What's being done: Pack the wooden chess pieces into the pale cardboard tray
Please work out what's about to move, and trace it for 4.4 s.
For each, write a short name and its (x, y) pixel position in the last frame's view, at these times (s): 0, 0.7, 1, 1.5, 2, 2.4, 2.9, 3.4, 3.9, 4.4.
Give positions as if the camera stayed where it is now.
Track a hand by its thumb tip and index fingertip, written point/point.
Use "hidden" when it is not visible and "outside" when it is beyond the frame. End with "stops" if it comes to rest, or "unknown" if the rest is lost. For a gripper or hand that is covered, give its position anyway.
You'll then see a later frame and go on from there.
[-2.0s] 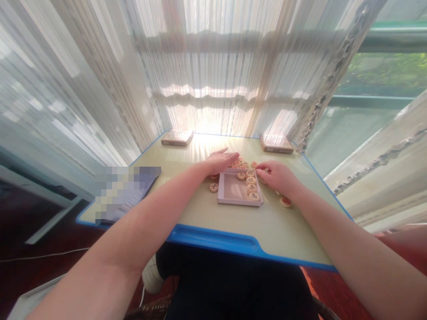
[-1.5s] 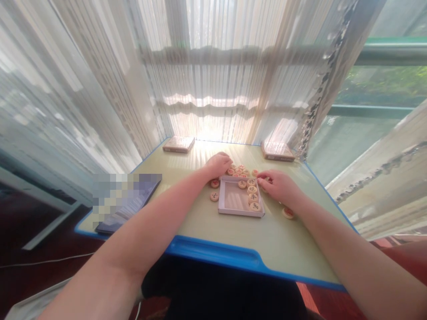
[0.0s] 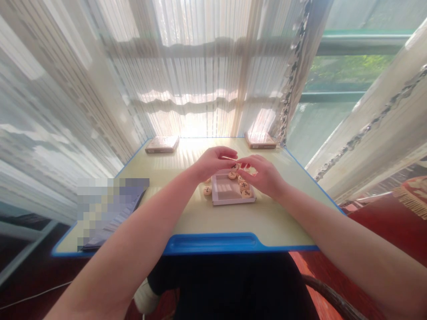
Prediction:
round wooden chess piece with black character: (237, 165) (240, 167) (244, 163) (230, 169) (232, 173) stops
left hand: (236, 165)/(236, 155) (241, 165)/(242, 158) (244, 169)/(245, 160) (232, 173)/(230, 167) (234, 176)/(232, 172) (234, 177)/(232, 173) (234, 176)/(232, 173) (226, 175)/(234, 170) (226, 175)/(234, 169) (232, 175)/(234, 172)
right hand: (239, 171)/(236, 164) (241, 172)/(240, 164) (242, 169)/(245, 161) (247, 163)/(245, 159) (247, 164)/(244, 164) (247, 164)/(245, 165) (247, 165)/(246, 169) (246, 166)/(246, 172) (246, 167)/(247, 173) (247, 167)/(249, 175)

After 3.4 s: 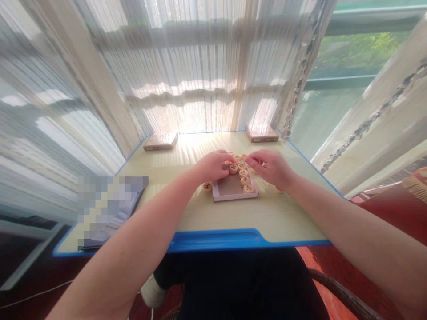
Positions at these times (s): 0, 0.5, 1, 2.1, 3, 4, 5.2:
round wooden chess piece with black character: (207, 187) (207, 187) (207, 187) (207, 187) (206, 179) (206, 168) (245, 155)
left hand: (228, 170)/(235, 165) (227, 170)/(235, 164) (233, 170)/(236, 167) (205, 175)/(199, 172) (207, 180)/(204, 168) (207, 175)/(204, 170) (244, 159)/(241, 162)
right hand: (247, 160)/(247, 166) (248, 160)/(249, 167) (249, 161)/(251, 169) (249, 159)/(251, 167) (249, 159)/(254, 168) (250, 160)/(259, 170) (245, 162)/(243, 152)

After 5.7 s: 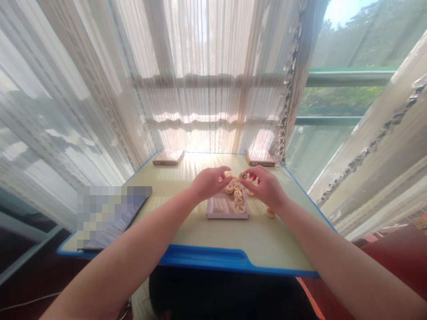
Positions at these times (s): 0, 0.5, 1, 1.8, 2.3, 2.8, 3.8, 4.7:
round wooden chess piece with black character: (242, 177) (238, 181) (237, 182) (219, 190) (221, 192) (222, 194) (227, 195) (230, 195)
left hand: (231, 179)/(230, 171) (234, 186)/(232, 179) (236, 186)/(235, 182) (221, 193)/(217, 194) (219, 196)/(218, 197) (221, 197)/(218, 199) (225, 198)/(218, 199) (229, 198)/(222, 200)
right hand: (241, 181)/(244, 175) (238, 186)/(237, 180) (238, 186)/(232, 176) (248, 184)/(240, 185) (248, 184)/(240, 187) (251, 183)/(244, 184) (247, 186)/(244, 184) (245, 185)/(244, 183)

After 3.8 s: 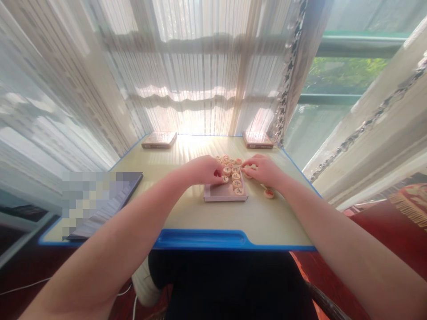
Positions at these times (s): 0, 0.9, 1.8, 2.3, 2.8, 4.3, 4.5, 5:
round wooden chess piece: hidden hidden hidden hidden (246, 168) (226, 171) (225, 172) (224, 175)
left hand: (223, 181)/(215, 182) (227, 182)/(219, 184) (230, 181)/(220, 182) (226, 178)/(217, 179) (216, 159)/(213, 159) (221, 173)/(218, 174) (219, 174)/(219, 176) (220, 179)/(215, 180)
right hand: (245, 169)/(242, 167) (243, 168)/(242, 165) (244, 167)/(240, 165) (242, 168)/(242, 166) (245, 169)/(245, 167) (228, 176)/(225, 170) stops

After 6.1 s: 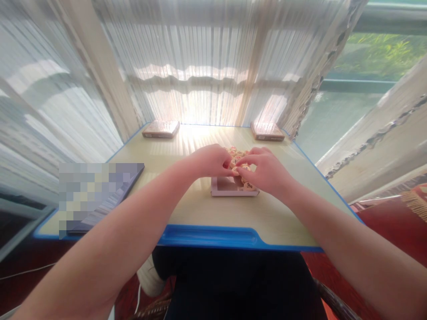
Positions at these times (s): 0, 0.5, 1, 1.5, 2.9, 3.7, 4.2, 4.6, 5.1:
round wooden chess piece with dark character: hidden hidden hidden hidden hidden (216, 152) (242, 154) (246, 154) (224, 167)
left hand: (235, 175)/(221, 175) (231, 173)/(221, 175) (231, 173)/(220, 173) (230, 172)/(219, 173) (225, 148)/(221, 156) (209, 153)/(216, 152) (243, 153)/(241, 155) (247, 155)/(244, 155) (222, 168)/(221, 171)
right hand: (239, 168)/(236, 167) (237, 171)/(234, 172) (236, 171)/(234, 171) (240, 167)/(236, 164) (249, 155)/(239, 154) (251, 159)/(250, 157) (246, 159)/(248, 154) (244, 161)/(245, 154) (255, 147)/(251, 155)

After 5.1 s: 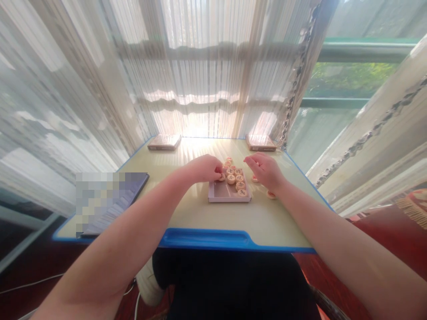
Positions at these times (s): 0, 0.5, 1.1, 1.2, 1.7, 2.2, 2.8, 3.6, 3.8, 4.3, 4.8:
round wooden chess piece with dark character: (221, 176) (223, 180) (226, 185) (226, 186) (230, 188) stops
left hand: (218, 176)/(217, 179) (222, 183)/(216, 182) (224, 188)/(220, 188) (223, 188)/(220, 189) (224, 186)/(225, 190) (226, 187)/(227, 190) (228, 188)/(226, 190) (226, 167)/(218, 171) (215, 163)/(215, 157) (209, 161)/(211, 159) (208, 158)/(208, 158)

